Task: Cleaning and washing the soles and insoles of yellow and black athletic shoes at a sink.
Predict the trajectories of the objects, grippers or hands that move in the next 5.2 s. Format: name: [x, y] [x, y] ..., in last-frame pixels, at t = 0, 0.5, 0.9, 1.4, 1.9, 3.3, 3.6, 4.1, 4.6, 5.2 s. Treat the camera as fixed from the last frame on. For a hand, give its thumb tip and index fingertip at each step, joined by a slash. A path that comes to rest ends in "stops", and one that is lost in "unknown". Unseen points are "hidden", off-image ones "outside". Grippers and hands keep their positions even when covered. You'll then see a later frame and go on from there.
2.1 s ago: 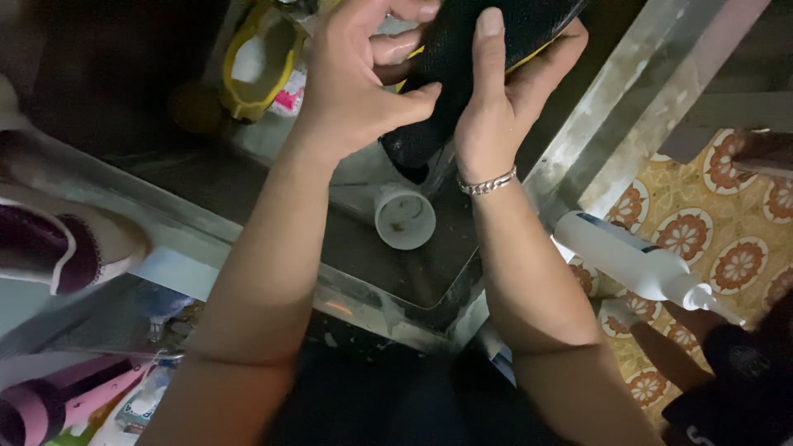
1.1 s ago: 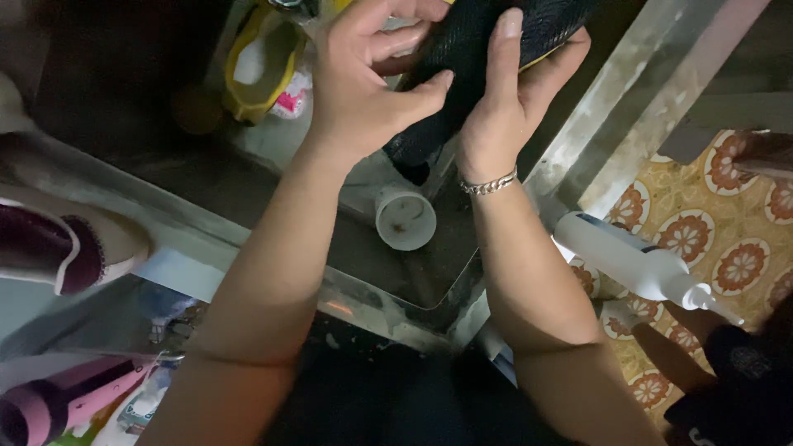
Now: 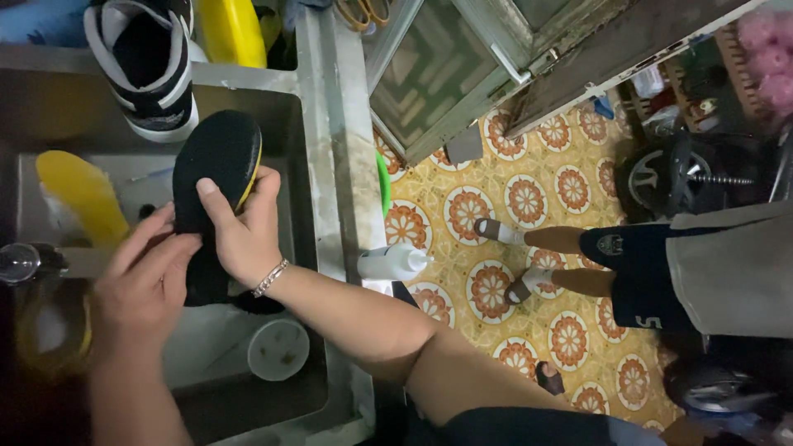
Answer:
yellow athletic shoe with black sole: [213, 198] [230, 211] [238, 214] [232, 232] [229, 238] [237, 207] [195, 230] [165, 255] [174, 255] [175, 254]
left hand: [186, 250]/[191, 244] [201, 260]/[204, 247] [216, 262]/[219, 249] [196, 258]/[179, 231] [186, 256]/[172, 233] [190, 283]/[171, 229] [155, 264]/[128, 228] [121, 269]/[94, 242] [138, 268]/[103, 233] [132, 259]/[106, 240]
right hand: [205, 186]/[239, 172] [221, 197]/[253, 183] [249, 198]/[264, 186] [252, 201]/[262, 186] [260, 192]/[261, 191] [265, 207]/[285, 173] [223, 233]/[235, 203] [179, 267]/[193, 236] stops

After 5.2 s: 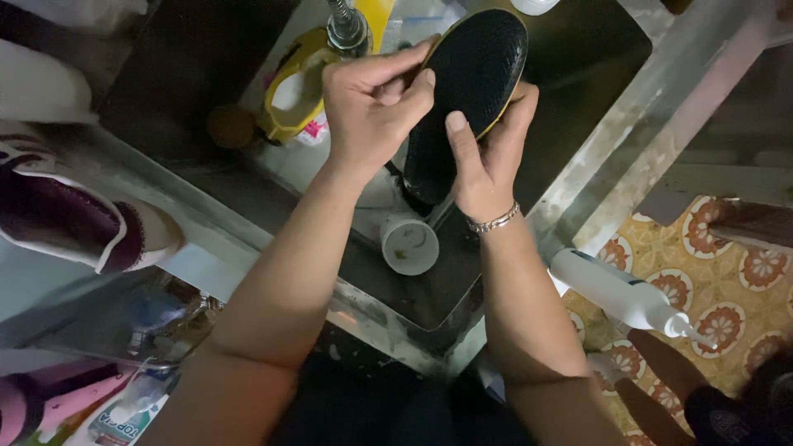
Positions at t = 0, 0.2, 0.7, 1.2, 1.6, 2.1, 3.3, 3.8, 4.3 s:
yellow athletic shoe with black sole: [461, 102] [457, 105] [460, 103] [420, 115] [409, 121] [427, 108] [444, 92] [440, 91] [446, 99]
chrome flexible faucet sprayer: [348, 32] [348, 32] [348, 32] [367, 16] [403, 24] [404, 46] [328, 30] [344, 41] [344, 41]
left hand: [427, 75]/[429, 38] [425, 76]/[429, 38] [420, 78]/[431, 44] [357, 26]/outside [380, 37]/outside [373, 52]/[370, 21] [295, 18]/outside unknown
right hand: [454, 116]/[489, 96] [452, 118]/[487, 99] [456, 116]/[487, 94] [421, 114]/[471, 79] [419, 112]/[439, 71] [451, 93]/[463, 59] [474, 83]/[502, 43] [444, 79]/[483, 22] [470, 82]/[496, 47]

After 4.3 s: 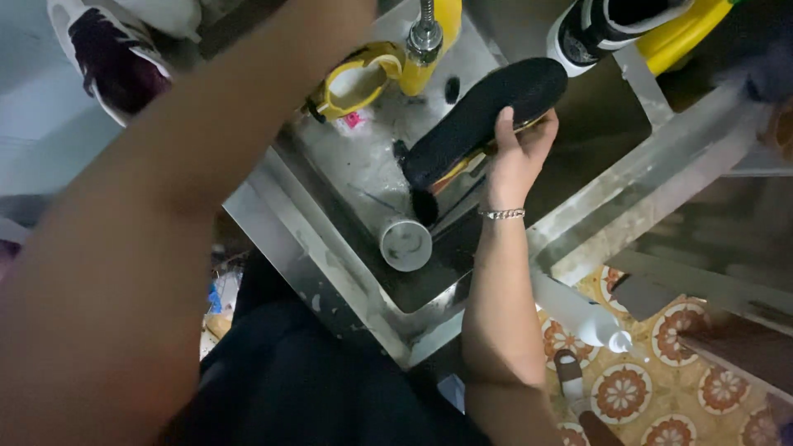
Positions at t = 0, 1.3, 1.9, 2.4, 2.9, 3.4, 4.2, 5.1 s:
yellow athletic shoe with black sole: [481, 121] [364, 185] [343, 185] [335, 198] [336, 194] [331, 190] [334, 195] [359, 156]
white plastic measuring cup of cleaner: [161, 12] [224, 6] [484, 245] [421, 223] [430, 221] [439, 214] [470, 206] outside
left hand: [379, 93]/[396, 45] [334, 255]/[319, 189] [324, 249]/[283, 184] [323, 248]/[287, 189] [324, 247]/[289, 187] [320, 248]/[283, 183] [323, 250]/[283, 183] [321, 230]/[295, 172]
right hand: [505, 113]/[532, 97] [176, 45]/outside [429, 299]/[477, 228] [371, 275]/[396, 212] [375, 268]/[397, 208] [382, 260]/[408, 198] [396, 257]/[452, 175] outside

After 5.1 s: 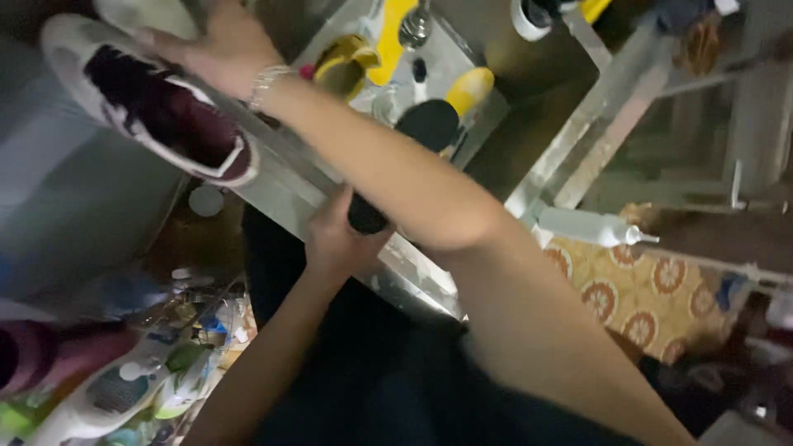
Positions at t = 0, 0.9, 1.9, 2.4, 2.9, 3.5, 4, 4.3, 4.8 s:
yellow athletic shoe with black sole: [415, 142] [383, 109] [381, 112] [393, 133] [449, 253] [464, 286] [456, 290] [447, 289] [444, 289]
pink scrub brush with white bristles: hidden hidden hidden [469, 148] [542, 260] [481, 274] [488, 255] [472, 256] [476, 252]
left hand: [396, 215]/[363, 172] [388, 184]/[342, 142] [384, 184]/[336, 142] [389, 198]/[347, 159] [434, 296]/[403, 255] [458, 323]/[442, 286] [449, 327]/[432, 295] [438, 324]/[426, 291] [436, 320]/[423, 290]
right hand: [163, 43]/outside [429, 138]/[436, 135] [364, 104]/[369, 88] [484, 167]/[503, 131] [598, 259]/[574, 210] [481, 298]/[497, 269] [473, 287]/[484, 266] [464, 286]/[475, 269] [459, 287]/[465, 269]

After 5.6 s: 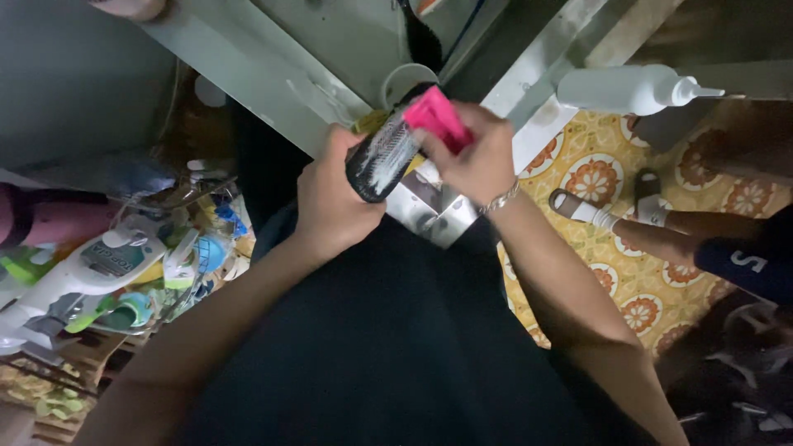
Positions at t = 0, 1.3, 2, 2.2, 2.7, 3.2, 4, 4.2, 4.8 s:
yellow athletic shoe with black sole: [390, 149] [332, 180] [343, 167] [339, 169] [334, 170] [333, 175] [329, 178] [352, 151] [324, 194]
pink scrub brush with white bristles: [437, 120] [364, 156] [426, 116] [379, 161] [386, 134] [371, 145] [354, 165] [330, 217] [350, 182]
left hand: [385, 186]/[362, 142] [332, 219]/[293, 182] [332, 224]/[291, 179] [333, 221]/[293, 176] [336, 220]/[307, 150] [334, 219]/[308, 149] [339, 228]/[309, 150] [342, 221]/[312, 149] [314, 237]/[292, 169]
right hand: [402, 154]/[407, 132] [368, 153]/[379, 137] [396, 136]/[409, 122] [383, 148]/[397, 127] [357, 156]/[373, 138] [335, 186]/[342, 162] [343, 189]/[340, 159] [332, 204]/[334, 173] [359, 169]/[367, 140]

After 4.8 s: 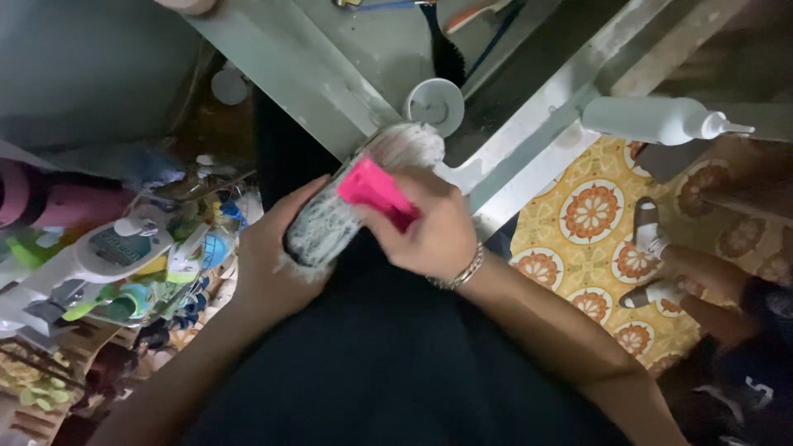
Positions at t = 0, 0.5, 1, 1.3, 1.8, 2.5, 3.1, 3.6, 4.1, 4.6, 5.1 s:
yellow athletic shoe with black sole: [353, 204] [352, 199] [359, 200] [362, 195] [368, 195] [361, 191] [360, 188] [368, 183] [363, 190] [368, 189] outside
pink scrub brush with white bristles: [378, 195] [429, 146] [445, 136] [437, 130] [444, 130] [412, 177] [412, 183] [379, 202] [428, 143] [451, 121] hidden
left hand: [339, 245]/[325, 178] [336, 248]/[323, 177] [338, 250]/[325, 177] [343, 246]/[330, 179] [343, 246]/[337, 180] [341, 236]/[333, 172] [347, 237]/[331, 170] [349, 236]/[334, 172] [348, 238]/[336, 175] [344, 247]/[330, 174] [450, 88]/outside
right hand: [388, 182]/[397, 155] [409, 162]/[419, 149] [408, 162]/[414, 141] [397, 173]/[407, 150] [414, 156]/[428, 145] [412, 172]/[421, 157] [411, 176]/[418, 155] [383, 194]/[392, 169] [397, 174]/[409, 147] [430, 134]/[450, 113] outside

